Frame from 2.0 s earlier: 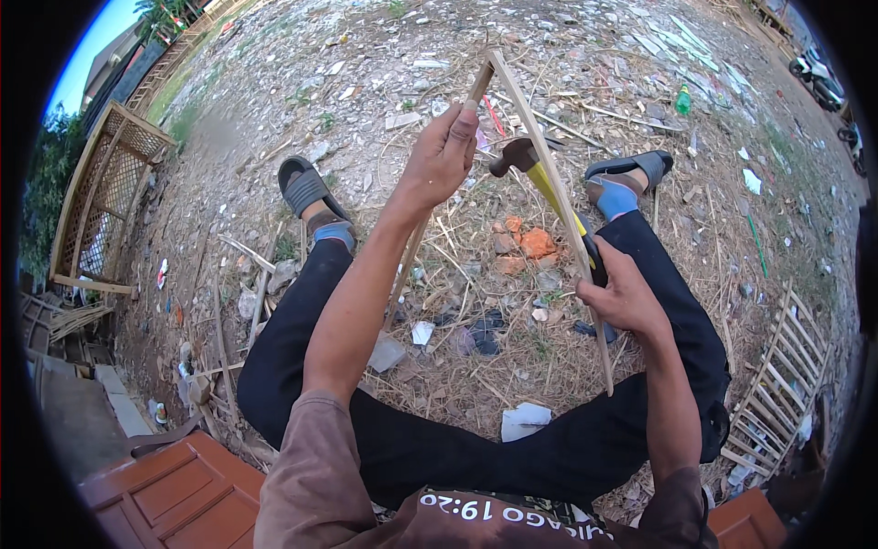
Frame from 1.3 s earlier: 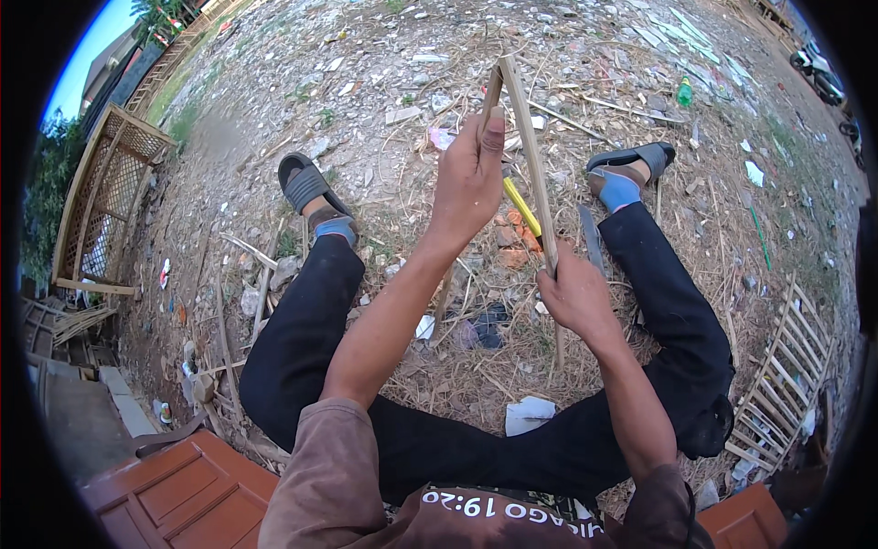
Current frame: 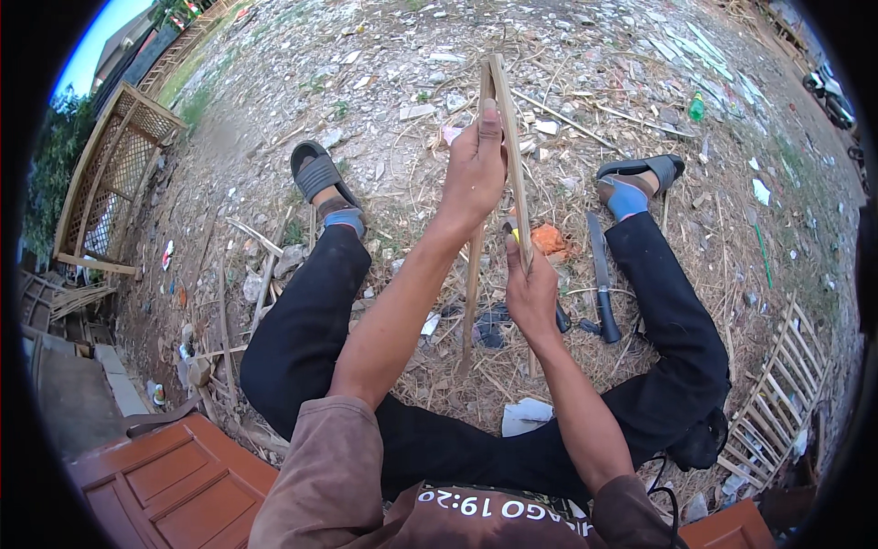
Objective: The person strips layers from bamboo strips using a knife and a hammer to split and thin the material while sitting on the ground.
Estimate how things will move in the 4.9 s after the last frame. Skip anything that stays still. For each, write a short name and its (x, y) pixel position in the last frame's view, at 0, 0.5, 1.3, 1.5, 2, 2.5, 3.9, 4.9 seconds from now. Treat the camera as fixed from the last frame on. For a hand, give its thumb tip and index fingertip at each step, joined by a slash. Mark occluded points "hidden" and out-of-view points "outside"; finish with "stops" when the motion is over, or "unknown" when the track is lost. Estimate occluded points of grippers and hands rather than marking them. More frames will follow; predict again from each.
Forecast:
claw hammer with yellow and black handle: (519, 240) (519, 240) (519, 240) (519, 240) (519, 240) (519, 240) (519, 240) (535, 262)
narrow bamboo strip: (479, 222) (480, 242) (482, 234) (486, 246) (509, 196) (530, 236) (438, 178) (440, 196)
flat bamboo strip: (521, 213) (537, 243) (542, 233) (530, 244) (546, 215) (575, 221) (585, 228) (429, 191)
left hand: (487, 105)/(512, 146) (492, 123)/(498, 165) (475, 132)/(499, 155) (481, 136)/(507, 161) (510, 162)/(527, 185) (537, 179)/(542, 221) (448, 161)/(431, 146) (468, 147)/(463, 172)
right hand: (508, 241)/(513, 253) (520, 263)/(524, 293) (547, 262)/(548, 276) (533, 278)/(537, 289) (546, 238)/(538, 250) (575, 226)/(557, 252) (586, 207)/(569, 234) (539, 301)/(552, 285)

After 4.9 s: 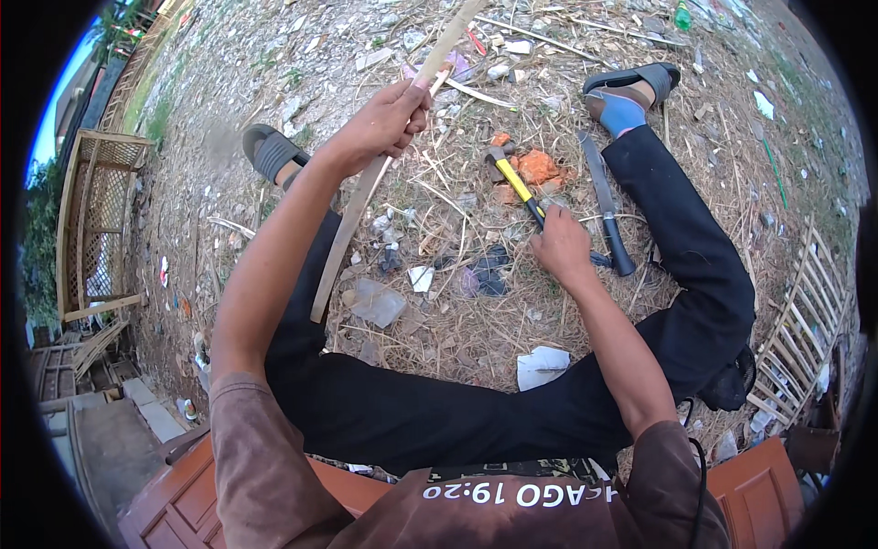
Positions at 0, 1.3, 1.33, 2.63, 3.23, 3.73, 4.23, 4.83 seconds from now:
claw hammer with yellow and black handle: (527, 196) (584, 99) (605, 85) (630, 145) (553, 169) (554, 144) (566, 85) (535, 87)
flat bamboo strip: (388, 137) (369, 133) (377, 130) (342, 159) (334, 146) (338, 114) (345, 109) (328, 128)
left hand: (423, 78)/(424, 108) (409, 99)/(393, 137) (409, 104)/(392, 140) (380, 139)/(369, 157) (380, 136)/(359, 133) (347, 73)/(346, 125) (348, 71)/(347, 130) (342, 78)/(342, 133)
right hand: (542, 236)/(553, 217) (572, 162)/(590, 147) (587, 150)/(605, 141) (608, 165)/(606, 176) (554, 201)/(553, 215) (524, 181)/(518, 178) (540, 132)/(533, 140) (542, 130)/(547, 135)

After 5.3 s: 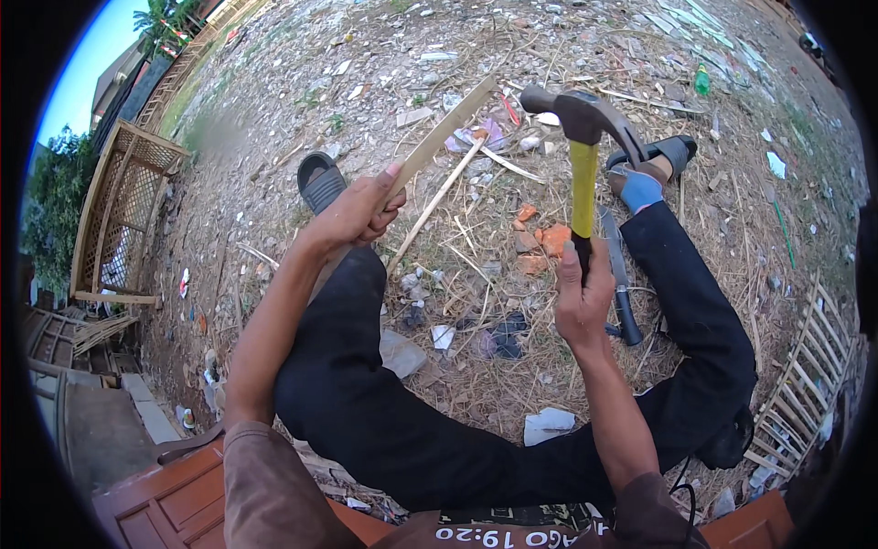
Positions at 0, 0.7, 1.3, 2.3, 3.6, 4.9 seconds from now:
claw hammer with yellow and black handle: (583, 220) (574, 233) (614, 223) (575, 230) (636, 217) (598, 266)
flat bamboo strip: (379, 199) (378, 220) (378, 220) (383, 236) (402, 226) (480, 291)
left hand: (398, 167)/(386, 214) (411, 189)/(391, 221) (423, 200)/(400, 210) (439, 217)/(416, 215) (448, 243)/(435, 225) (501, 276)/(487, 279)
right hand: (563, 250)/(563, 249) (559, 248)/(564, 249) (597, 243)/(603, 242) (584, 249)/(596, 253) (646, 244)/(654, 229) (593, 286)/(595, 275)

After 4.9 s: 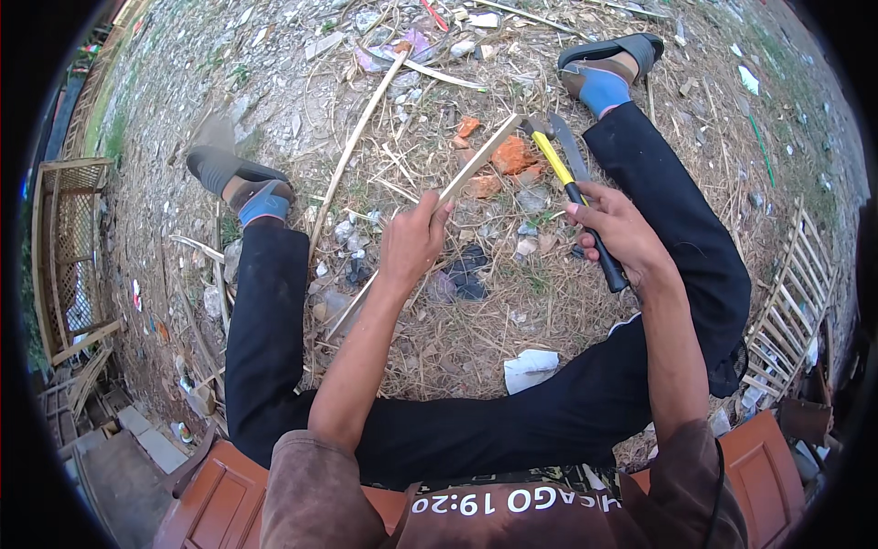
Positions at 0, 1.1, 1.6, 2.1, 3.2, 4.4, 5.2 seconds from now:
claw hammer with yellow and black handle: (568, 183) (569, 195) (558, 201) (541, 198) (532, 200) (529, 188) (507, 198)
flat bamboo strip: (425, 226) (422, 246) (431, 250) (442, 245) (464, 256) (458, 259) (461, 252)
left hand: (448, 205)/(432, 211) (446, 226)/(435, 228) (456, 229)/(444, 227) (459, 228)/(447, 229) (478, 228)/(470, 240) (473, 223)/(474, 245) (473, 221)/(475, 241)
right hand: (565, 208)/(564, 193) (577, 221)/(569, 214) (558, 224)/(565, 226) (534, 227)/(549, 217) (537, 238)/(550, 198) (549, 225)/(544, 185) (503, 254)/(523, 201)

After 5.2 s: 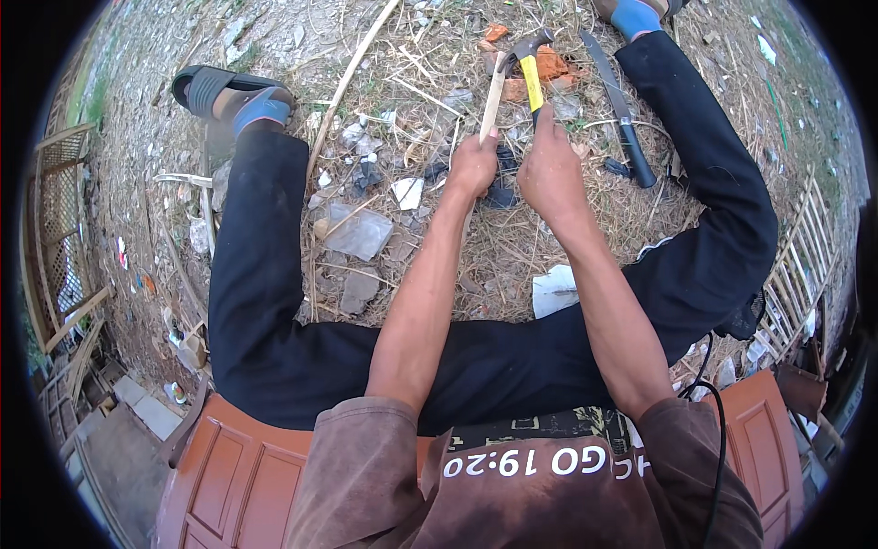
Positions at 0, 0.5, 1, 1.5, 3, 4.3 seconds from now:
claw hammer with yellow and black handle: (536, 103) (559, 90) (544, 101) (552, 99) (560, 97) (557, 110)
right hand: (530, 161)/(553, 108) (581, 128)/(572, 84) (550, 151)/(560, 100) (568, 143)/(568, 94) (582, 137)/(570, 86) (567, 158)/(567, 105)

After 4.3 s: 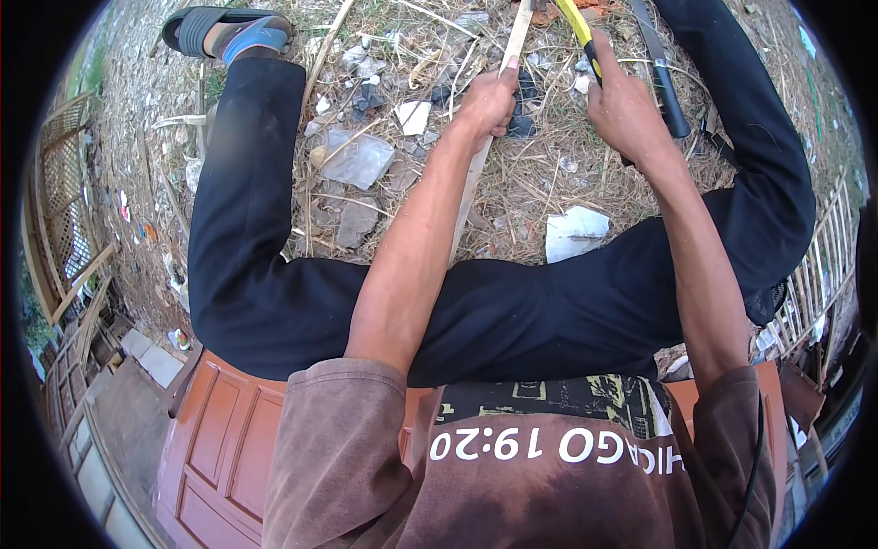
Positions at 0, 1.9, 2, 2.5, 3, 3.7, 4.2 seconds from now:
claw hammer with yellow and black handle: (584, 38) (677, 2) (700, 6) (714, 50) (678, 51) (661, 49) (704, 52)
flat bamboo strip: (495, 107) (476, 62) (477, 61) (482, 55) (467, 84) (475, 90) (481, 79)
left hand: (514, 63)/(511, 94) (512, 9)/(503, 53) (514, 8)/(506, 54) (519, 6)/(511, 58) (497, 17)/(492, 60) (504, 30)/(495, 74) (512, 34)/(500, 71)
right hand: (594, 92)/(596, 35) (671, 11)/(655, 28) (691, 11)/(675, 38) (682, 46)/(670, 53) (660, 49)/(666, 52) (627, 39)/(633, 56) (653, 37)/(644, 60)

